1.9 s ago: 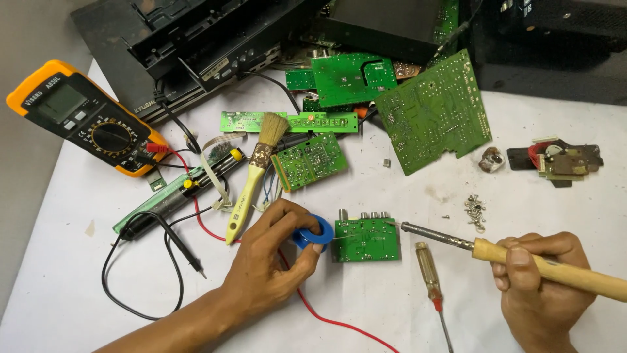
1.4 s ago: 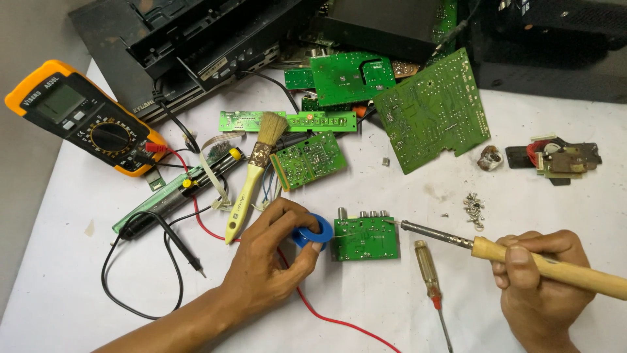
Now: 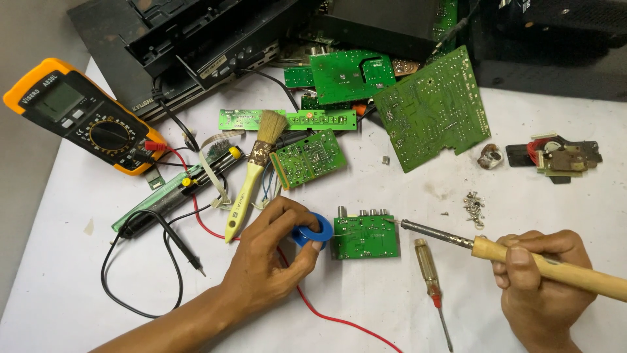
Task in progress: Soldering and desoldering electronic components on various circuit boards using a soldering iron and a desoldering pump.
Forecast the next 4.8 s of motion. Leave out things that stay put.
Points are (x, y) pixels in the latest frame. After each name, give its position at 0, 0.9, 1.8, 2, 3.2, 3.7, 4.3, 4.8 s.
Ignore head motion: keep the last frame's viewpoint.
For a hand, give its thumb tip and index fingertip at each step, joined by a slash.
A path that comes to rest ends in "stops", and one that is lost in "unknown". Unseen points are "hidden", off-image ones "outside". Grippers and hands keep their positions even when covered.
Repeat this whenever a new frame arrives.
wooden-handled soldering iron: (496, 252) (512, 215) (495, 257) (493, 257) (491, 258) (491, 258) (498, 259) (510, 256)
blue solder wire spool: (312, 230) (312, 231) (313, 230) (313, 229) (312, 230) (313, 230) (312, 230) (311, 212)
left hand: (314, 239)/(316, 228) (315, 240)/(317, 229) (315, 239)/(317, 228) (316, 239)/(318, 228) (314, 239)/(316, 228) (316, 240)/(317, 229) (315, 238)/(317, 227) (314, 223)/(314, 213)
right hand: (515, 244)/(526, 253) (544, 234)/(535, 216) (517, 254)/(526, 258) (517, 254)/(525, 258) (514, 257)/(523, 260) (514, 257)/(523, 260) (524, 255)/(530, 261) (537, 256)/(544, 260)

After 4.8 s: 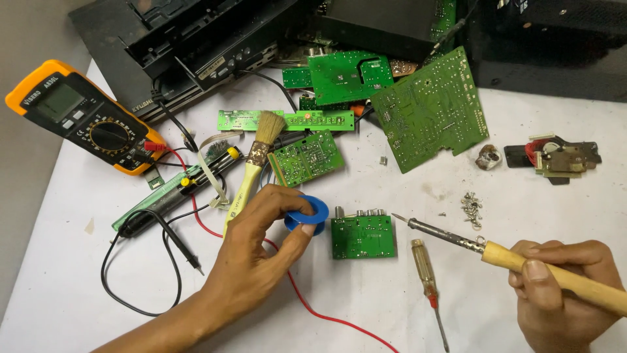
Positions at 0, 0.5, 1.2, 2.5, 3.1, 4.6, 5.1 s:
wooden-handled soldering iron: (506, 258) (508, 258) (487, 261) (486, 262) (486, 262) (485, 261) (505, 259)
blue solder wire spool: (307, 214) (318, 207) (321, 218) (323, 220) (322, 220) (322, 220) (318, 215)
left hand: (309, 224)/(310, 215) (320, 221)/(320, 206) (324, 229)/(326, 217) (325, 231)/(327, 221) (324, 231)/(326, 221) (325, 231)/(326, 220) (321, 226)/(321, 215)
right hand: (534, 258)/(540, 262) (537, 254)/(547, 257) (512, 259)/(521, 261) (508, 261)/(517, 263) (510, 261)/(519, 262) (508, 260)/(516, 261) (533, 258)/(538, 260)

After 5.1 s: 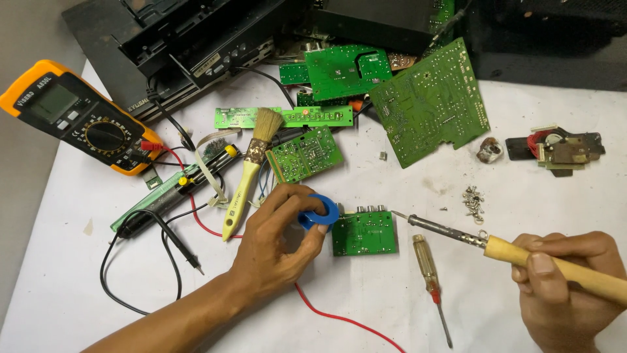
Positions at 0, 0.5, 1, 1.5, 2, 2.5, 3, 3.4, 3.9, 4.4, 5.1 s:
wooden-handled soldering iron: (509, 253) (499, 257) (493, 256) (492, 256) (491, 256) (491, 256) (528, 256) (510, 255) (505, 257) (503, 258) (485, 257)
left hand: (321, 222)/(321, 211) (327, 232)/(328, 221) (326, 231)/(328, 220) (326, 231)/(328, 220) (327, 231)/(328, 220) (325, 231)/(329, 220) (318, 227)/(317, 212) (323, 230)/(323, 219) (326, 235)/(326, 223) (323, 232)/(323, 219) (313, 227)/(314, 216)
right hand: (538, 252)/(543, 254) (527, 253)/(532, 258) (520, 254)/(526, 256) (518, 254)/(524, 258) (519, 255)/(525, 257) (519, 255)/(525, 257) (565, 256)/(562, 259) (541, 254)/(545, 258) (535, 251)/(538, 259) (532, 255)/(537, 259) (510, 257)/(515, 257)

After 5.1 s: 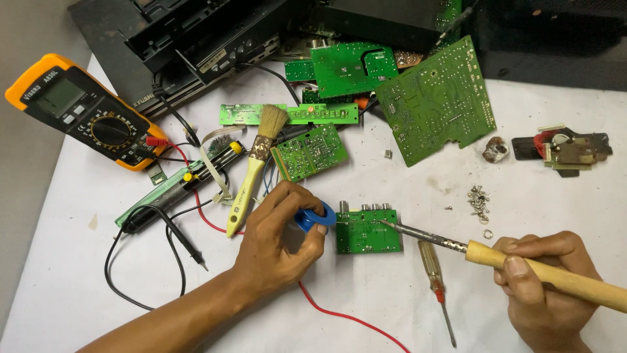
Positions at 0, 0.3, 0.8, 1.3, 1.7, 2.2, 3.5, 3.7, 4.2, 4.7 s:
right hand: (516, 256)/(520, 256) (515, 256)/(522, 258) (513, 260)/(519, 260) (504, 263)/(511, 261) (502, 262)/(512, 260) (503, 264)/(510, 262) (517, 264)/(523, 262) (510, 262)/(518, 262) stops

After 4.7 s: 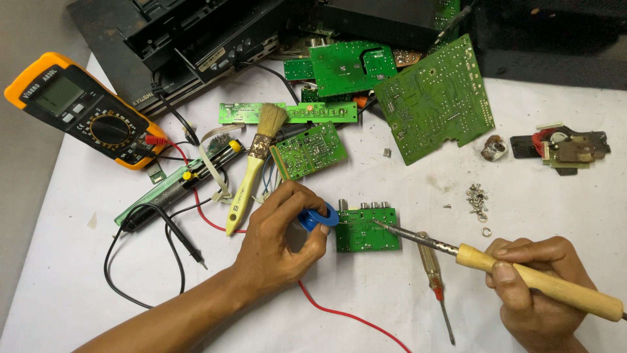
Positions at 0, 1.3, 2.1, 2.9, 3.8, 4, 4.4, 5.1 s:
wooden-handled soldering iron: (480, 261) (486, 260) (484, 260) (487, 260) (499, 261) (494, 260) (489, 262) (486, 260)
right hand: (504, 262)/(509, 260) (511, 258)/(517, 260) (508, 260)/(514, 258) (512, 260)/(519, 259) (529, 261)/(534, 259) (522, 260)/(526, 260) (513, 261)/(519, 261) (511, 261)/(518, 260)

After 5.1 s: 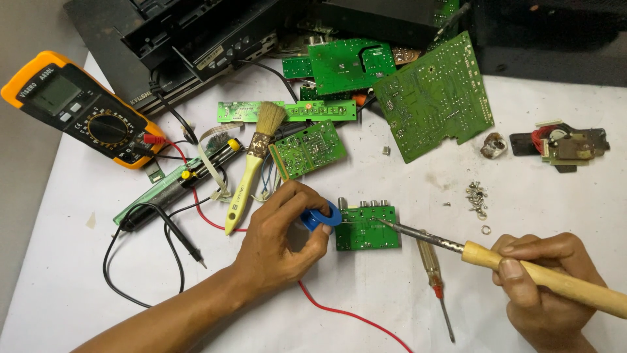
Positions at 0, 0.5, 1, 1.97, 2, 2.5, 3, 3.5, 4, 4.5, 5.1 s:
wooden-handled soldering iron: (486, 258) (504, 257) (496, 259) (491, 258) (491, 258) (522, 259) (498, 259) (491, 260) (511, 258) (505, 257) (496, 259)
right hand: (511, 259)/(518, 257) (533, 257)/(538, 259) (523, 255)/(528, 259) (519, 257)/(524, 259) (518, 257)/(524, 259) (558, 259)/(557, 266) (525, 258)/(533, 262) (517, 258)/(526, 260) (540, 260)/(546, 260) (534, 252)/(538, 258) (523, 257)/(529, 259)

